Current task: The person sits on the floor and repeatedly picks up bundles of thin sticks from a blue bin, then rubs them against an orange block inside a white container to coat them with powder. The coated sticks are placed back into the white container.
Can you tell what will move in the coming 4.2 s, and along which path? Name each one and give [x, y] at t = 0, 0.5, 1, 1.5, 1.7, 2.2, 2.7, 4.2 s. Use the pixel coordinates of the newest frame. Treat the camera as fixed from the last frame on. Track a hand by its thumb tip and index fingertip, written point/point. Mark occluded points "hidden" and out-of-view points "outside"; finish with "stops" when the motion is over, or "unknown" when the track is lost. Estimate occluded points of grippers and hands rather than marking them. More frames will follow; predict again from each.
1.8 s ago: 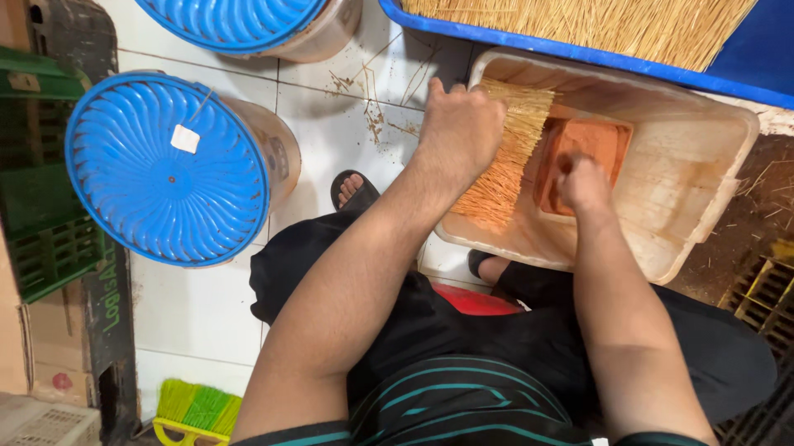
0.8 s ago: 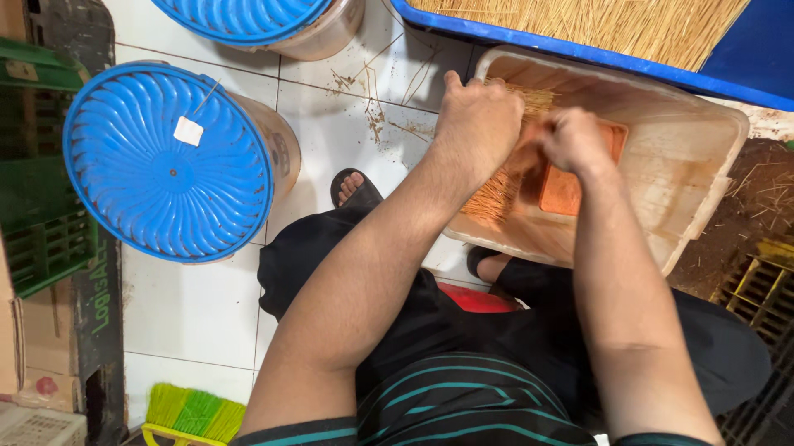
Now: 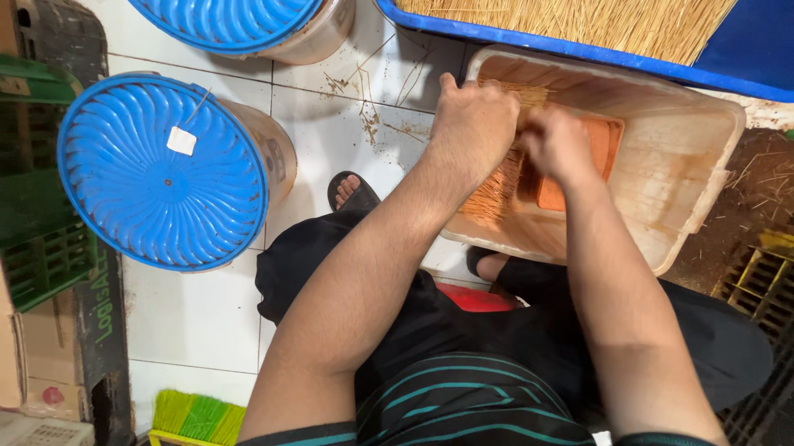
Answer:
small powder-covered spoon: hidden hidden hidden hidden hidden hidden [545, 189] [559, 127]
left hand: [501, 122]/[494, 110] [504, 129]/[495, 117] [502, 129]/[498, 110] [502, 128]/[495, 114] [499, 126]/[496, 110] [497, 121]/[495, 116] [487, 117]/[491, 105] [481, 118]/[485, 112]
right hand: [521, 142]/[519, 123] [511, 198]/[498, 187] [507, 191]/[502, 183] [529, 153]/[523, 163] [533, 154]/[527, 165] [518, 165]/[512, 184] [544, 191]/[548, 174] [574, 124]/[573, 119]

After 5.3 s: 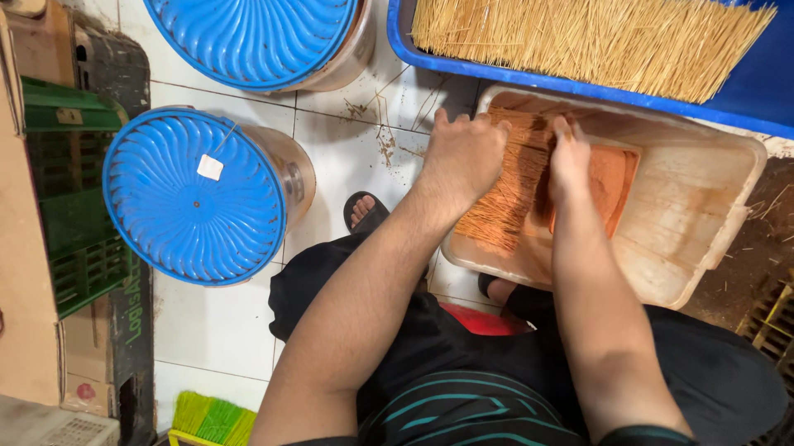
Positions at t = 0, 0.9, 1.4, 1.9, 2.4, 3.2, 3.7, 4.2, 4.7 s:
bundle of thin seasoned sticks: [511, 181] [507, 191] [513, 197] [510, 198] [512, 195] [510, 194] [511, 192] [505, 188] [504, 184]
left hand: [488, 149]/[496, 131] [493, 148]/[501, 129] [495, 157]/[503, 133] [504, 169]/[507, 130] [502, 168]/[508, 127] [506, 170]/[504, 129] [497, 166]/[500, 135] [498, 157]/[496, 138] [497, 149]/[494, 140]
right hand: [559, 125]/[562, 118] [543, 163]/[555, 159] [542, 182]/[552, 178] [529, 197]/[554, 192] [515, 206]/[524, 200] [534, 184]/[546, 183] [488, 220]/[501, 203] [497, 206]/[504, 186] [502, 198]/[497, 186]

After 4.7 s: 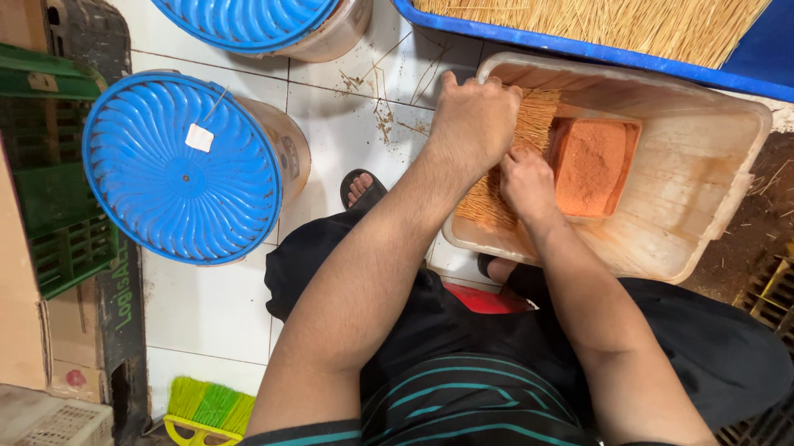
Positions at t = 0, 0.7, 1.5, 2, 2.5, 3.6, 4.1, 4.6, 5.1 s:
bundle of thin seasoned sticks: [511, 151] [513, 158] [516, 164] [516, 164] [516, 164] [509, 172] stops
small powder-covered spoon: hidden hidden [566, 185] [545, 160] [590, 116] hidden hidden hidden hidden
left hand: [505, 113]/[501, 104] [495, 111]/[501, 95] [509, 128]/[510, 86] [508, 117]/[512, 96] [504, 119]/[508, 98] [505, 123]/[503, 100] [503, 127]/[504, 99] stops
right hand: [505, 170]/[499, 158] [543, 130]/[541, 119] [564, 192]/[563, 183] [556, 161]/[552, 155] [589, 126]/[587, 117] [528, 119]/[527, 109] [498, 140]/[518, 94] [496, 137]/[517, 92] [512, 141]/[522, 109]

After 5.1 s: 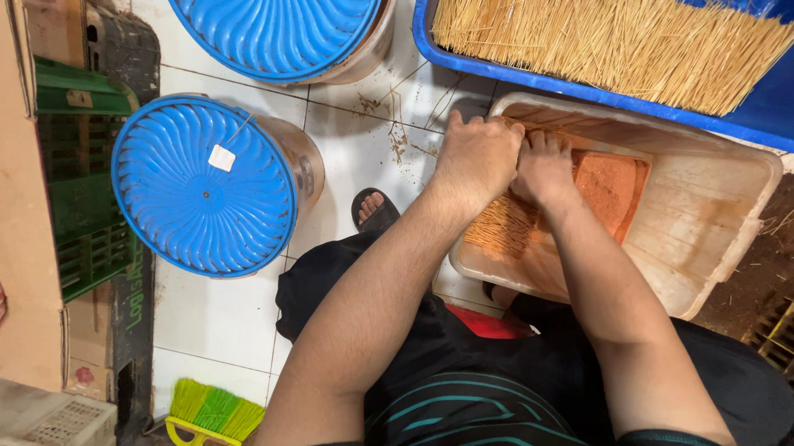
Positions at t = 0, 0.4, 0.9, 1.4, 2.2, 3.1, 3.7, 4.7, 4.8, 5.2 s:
bundle of thin seasoned sticks: [514, 202] [511, 204] [509, 208] [510, 209] [505, 197] [531, 189] [531, 185] [505, 186] [508, 185] [512, 183]
left hand: [509, 163]/[509, 135] [509, 163]/[507, 139] [505, 156]/[508, 132] [503, 156]/[508, 132] [501, 242]/[497, 244] [496, 180]/[491, 183] [497, 200]/[487, 175] [487, 224]/[484, 208] [489, 225]/[487, 206] [496, 217]/[492, 213]
right hand: [517, 170]/[529, 140] [506, 178]/[515, 128] [505, 181]/[507, 161] [492, 193]/[502, 170] [496, 214]/[492, 179] [531, 169]/[524, 123] [512, 164]/[519, 120] [488, 193]/[502, 129] [495, 184]/[506, 130] [568, 128]/[568, 132]

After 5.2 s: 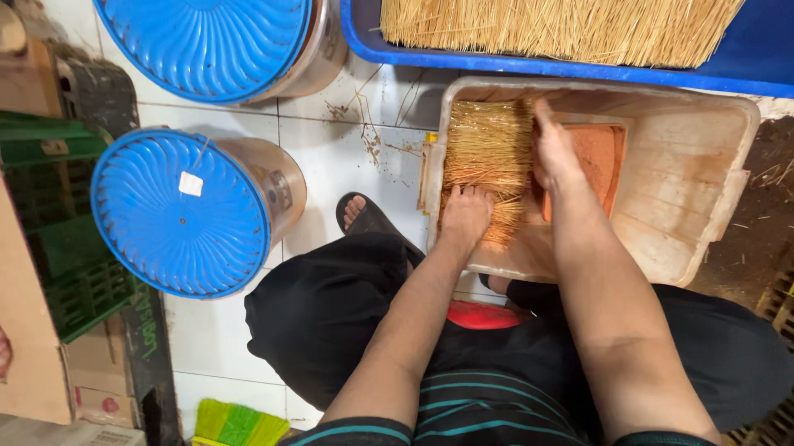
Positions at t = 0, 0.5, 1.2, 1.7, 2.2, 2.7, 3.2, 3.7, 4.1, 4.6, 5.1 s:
bundle of thin seasoned sticks: [488, 167] [486, 169] [484, 170] [502, 174] [490, 185] [499, 177] [514, 170] [519, 167] [522, 170] stops
left hand: [486, 203]/[482, 200] [480, 206]/[479, 201] [479, 201]/[477, 201] [474, 223]/[495, 177] [484, 239]/[487, 232] [497, 204]/[504, 159] [480, 187]/[494, 173] [494, 192]/[501, 180] [492, 193]/[502, 180] [491, 194]/[496, 185] [488, 197]/[494, 183]
right hand: [538, 104]/[543, 107] [539, 142]/[525, 147] [475, 240]/[478, 223] [478, 240]/[471, 229] [481, 250]/[474, 230] [486, 216]/[488, 202] [483, 247]/[469, 236] [481, 243]/[473, 215] [478, 244]/[475, 235] [487, 243]/[477, 235] [499, 232]/[499, 221]

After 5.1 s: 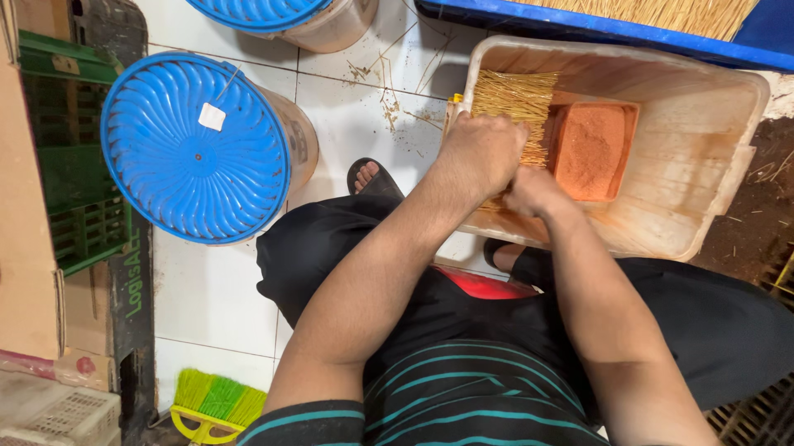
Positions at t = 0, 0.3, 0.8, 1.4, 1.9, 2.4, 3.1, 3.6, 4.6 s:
bundle of thin seasoned sticks: [531, 142] [531, 145] [532, 142] [515, 143] [500, 150] [502, 149] [505, 148] [501, 146] [501, 154]
left hand: [505, 150]/[510, 139] [510, 147]/[516, 133] [507, 145]/[508, 140] [496, 134]/[497, 115] [477, 95]/[485, 74] [480, 82]/[484, 77] stops
right hand: [504, 200]/[504, 191] [494, 202]/[505, 184] [498, 179]/[501, 174] [505, 146]/[507, 134] [503, 132]/[506, 118] [504, 110]/[511, 101] [516, 95]/[519, 80] [513, 129]/[513, 68] [515, 140]/[510, 86]

